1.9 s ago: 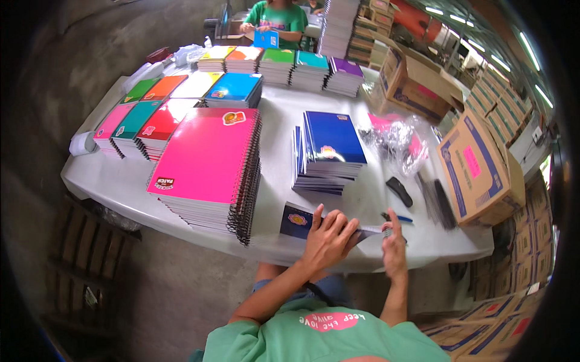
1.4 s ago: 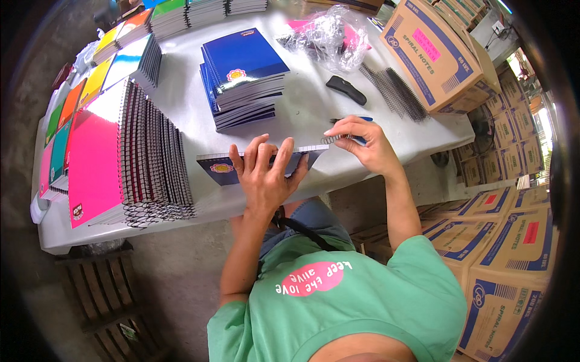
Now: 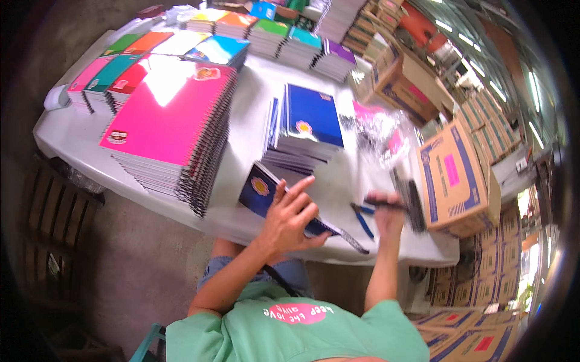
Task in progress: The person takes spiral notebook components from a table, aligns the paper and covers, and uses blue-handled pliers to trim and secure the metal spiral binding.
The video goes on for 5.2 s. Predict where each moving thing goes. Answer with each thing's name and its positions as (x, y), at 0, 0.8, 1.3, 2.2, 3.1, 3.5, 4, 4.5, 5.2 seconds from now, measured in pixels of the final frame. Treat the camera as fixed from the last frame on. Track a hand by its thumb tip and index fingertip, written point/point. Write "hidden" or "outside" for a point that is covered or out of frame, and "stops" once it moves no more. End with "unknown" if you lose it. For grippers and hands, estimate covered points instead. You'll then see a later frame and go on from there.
blue notebook with flower sticker: (279, 201) (276, 202) (300, 220) (306, 224) (314, 189) (323, 186) (325, 181) (338, 212) (163, 105)
blue-handled pliers: (362, 215) (362, 215) (362, 215) (362, 215) (375, 225) (327, 227) (301, 238) (354, 229) (354, 229)
black flat rubber tool: (385, 203) (344, 212) (352, 216) (310, 187) (370, 184) stops
black spiral coil: (349, 239) (343, 238) (340, 228) (320, 214) (319, 186) (326, 180) (327, 175) (346, 174) (138, 88)
left hand: (324, 228)/(311, 218) (325, 238)/(319, 195) (306, 220)/(285, 193) (304, 214)/(267, 166) (296, 201)/(294, 184) (300, 203)/(304, 183) (292, 199)/(296, 182) (261, 195)/(244, 157) (102, 134)/(110, 120)
right hand: (392, 201)/(387, 201) (337, 214)/(336, 207) (340, 218)/(343, 209) (313, 192)/(304, 177) (365, 231)/(376, 220) (316, 240)/(322, 215) (308, 254)/(300, 227) (384, 220)/(384, 196) (213, 68)/(226, 57)

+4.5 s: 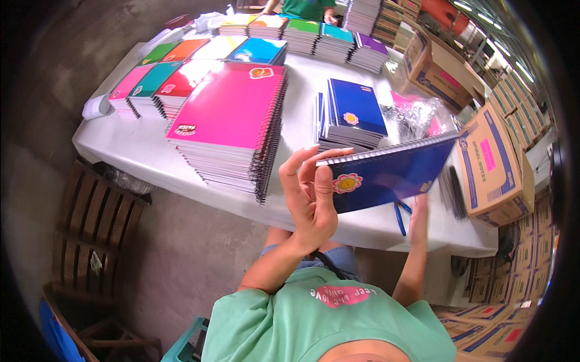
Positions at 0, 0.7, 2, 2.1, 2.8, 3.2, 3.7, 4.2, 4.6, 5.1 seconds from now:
blue notebook with flower sticker: (390, 174) (223, 104) stops
blue notebook with flower sticker: (356, 106) (356, 106) (392, 112) (395, 115) (353, 188) (349, 190) (347, 189) stops
black spiral coil: (391, 148) (192, 91) hidden hidden hidden hidden hidden hidden hidden hidden
black spiral coil: hidden hidden hidden hidden (438, 171) (447, 171) (390, 218) (410, 194) (399, 202) (392, 200)
left hand: (324, 170)/(308, 140) (164, 132)/(170, 121) (364, 173)/(335, 135) (360, 159)/(330, 129) (369, 190)/(371, 179) (367, 194)/(381, 174) (369, 193)/(379, 175) (370, 195)/(382, 178) (371, 192)/(381, 174) (371, 200)/(367, 178)
right hand: (427, 198)/(425, 176) (260, 69)/(269, 58) (395, 128)/(410, 119) (397, 134)/(412, 125) (435, 175)/(439, 172) (455, 167)/(456, 156) (380, 219)/(398, 191) (407, 194)/(405, 188) (402, 206)/(398, 201) (403, 196)/(398, 188)

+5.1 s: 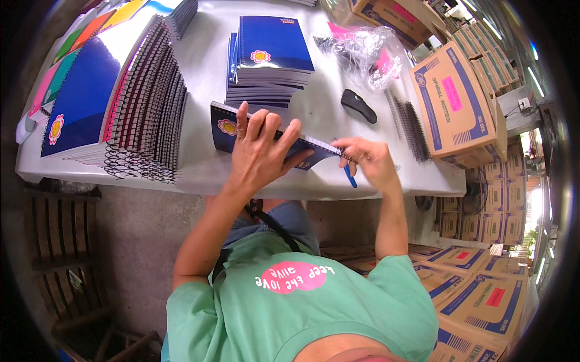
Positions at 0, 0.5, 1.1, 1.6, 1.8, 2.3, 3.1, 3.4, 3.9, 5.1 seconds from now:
blue notebook with flower sticker: (270, 140) (263, 147) (265, 142) (277, 146) (281, 151) (282, 153) (287, 160) (284, 153) (282, 114) (285, 114)
blue-handled pliers: (349, 170) (349, 170) (349, 170) (349, 170) (349, 170) (349, 170) (349, 170) (349, 170) (348, 152) (350, 183)
black flat rubber tool: (359, 106) (368, 101) (329, 140) (349, 127) (342, 127) (298, 125) (264, 124) (356, 97) (366, 123) (366, 123)
black spiral coil: (335, 151) (337, 175) (347, 174) (332, 158) (320, 151) (307, 149) (291, 146) (289, 136) (282, 104) (279, 75)
left hand: (307, 153)/(296, 126) (305, 166)/(283, 147) (313, 165)/(286, 141) (297, 155)/(270, 113) (282, 146)/(251, 121) (287, 146)/(252, 118) (282, 150)/(230, 106) (249, 116)/(240, 122) (259, 132)/(254, 115) (222, 114)/(222, 92)
right hand: (350, 145)/(341, 135) (373, 121)/(373, 103) (343, 152)/(339, 148) (330, 134)/(324, 122) (334, 141)/(334, 138) (308, 120)/(296, 111) (281, 120)/(258, 108) (366, 112)/(358, 97) (346, 162)/(354, 145) (339, 192)/(344, 166)

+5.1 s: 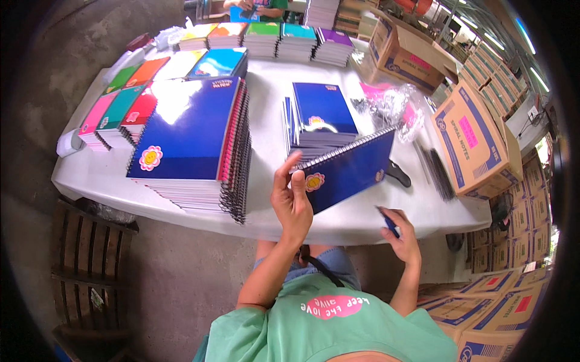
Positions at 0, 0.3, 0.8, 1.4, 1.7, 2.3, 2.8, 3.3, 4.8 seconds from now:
blue notebook with flower sticker: (346, 172) (363, 173) (309, 93) (170, 142) (170, 137) (190, 129) (185, 131) stops
blue notebook with flower sticker: (324, 109) (324, 109) (324, 109) (324, 109) (324, 109) (324, 109) (327, 114) (336, 144) (329, 191)
blue-handled pliers: (389, 222) (395, 196) (396, 197) stops
black spiral coil: (347, 147) (367, 148) (270, 51) (165, 169) (155, 164) (215, 134) (228, 129) hidden hidden
left hand: (297, 172)/(295, 154) (297, 184)/(290, 176) (166, 181)/(125, 162) (131, 183)/(138, 153) (144, 182)/(138, 151) (138, 181)/(137, 155) (249, 318)/(209, 297) (319, 148)/(311, 136) (344, 191)/(349, 172)
right hand: (380, 231)/(383, 209) (387, 197)/(395, 182) (392, 60)/(383, 39) (142, 149)/(109, 140) (252, 44)/(241, 43) (250, 66)/(232, 77) (342, 122)/(351, 125) (359, 191)/(364, 168) (393, 187)/(387, 180)

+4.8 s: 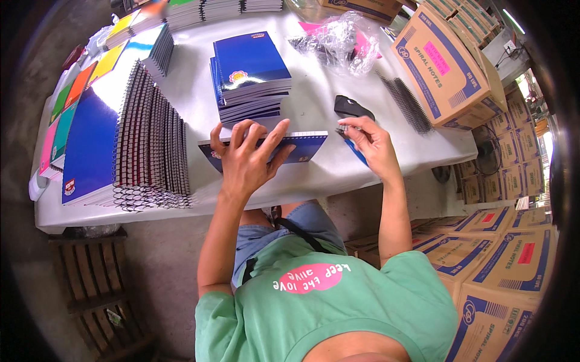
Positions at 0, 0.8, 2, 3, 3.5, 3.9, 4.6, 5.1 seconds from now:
blue notebook with flower sticker: (267, 149) (265, 147) (253, 156) (272, 166) (284, 154) (283, 154) (290, 157) (269, 151)
black flat rubber tool: (353, 108) (353, 108) (352, 140) (294, 134) (328, 116) (295, 109) (283, 114) (359, 101)
black spiral coil: (349, 131) (338, 134) (330, 159) (309, 160) (321, 143) (297, 142) (291, 143) (271, 123)
left hand: (287, 144)/(285, 121) (291, 141)/(284, 119) (306, 162)/(271, 155) (276, 161)/(231, 143) (285, 152)/(244, 123) (282, 152)/(242, 132) (283, 147)/(220, 114) (238, 131)/(231, 135)
right hand: (349, 129)/(340, 121) (330, 135)/(331, 122) (341, 149)/(337, 146) (300, 137)/(291, 129) (310, 128)/(303, 123) (295, 128)/(281, 120) (281, 130)/(260, 122) (359, 121)/(363, 102)

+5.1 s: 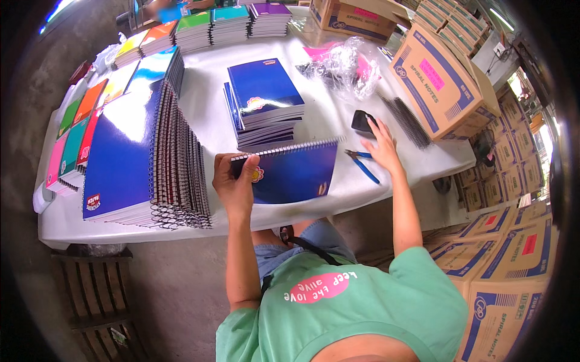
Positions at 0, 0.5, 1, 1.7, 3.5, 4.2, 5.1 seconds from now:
blue notebook with flower sticker: (288, 174) (290, 142) (294, 139) (300, 134) (123, 145) stops
blue notebook with flower sticker: (264, 86) (264, 86) (264, 86) (264, 86) (293, 85) (289, 158) (282, 173)
blue-handled pliers: (361, 162) (324, 173) (309, 187) (362, 157) hidden (361, 158) (361, 158)
black spiral coil: (290, 148) (289, 132) (295, 135) (284, 122) (150, 139) hidden hidden
left hand: (260, 155)/(253, 159) (279, 163)/(269, 147) (285, 170)/(276, 153) (227, 196)/(174, 184) (300, 273)/(268, 252) (281, 161)/(285, 148) (308, 164)/(312, 143)
right hand: (366, 142)/(368, 123) (318, 183)/(317, 160) (305, 197)/(300, 175) (350, 165)/(355, 145) (312, 94)/(320, 85) (386, 112)/(391, 106) (383, 153)/(377, 123)

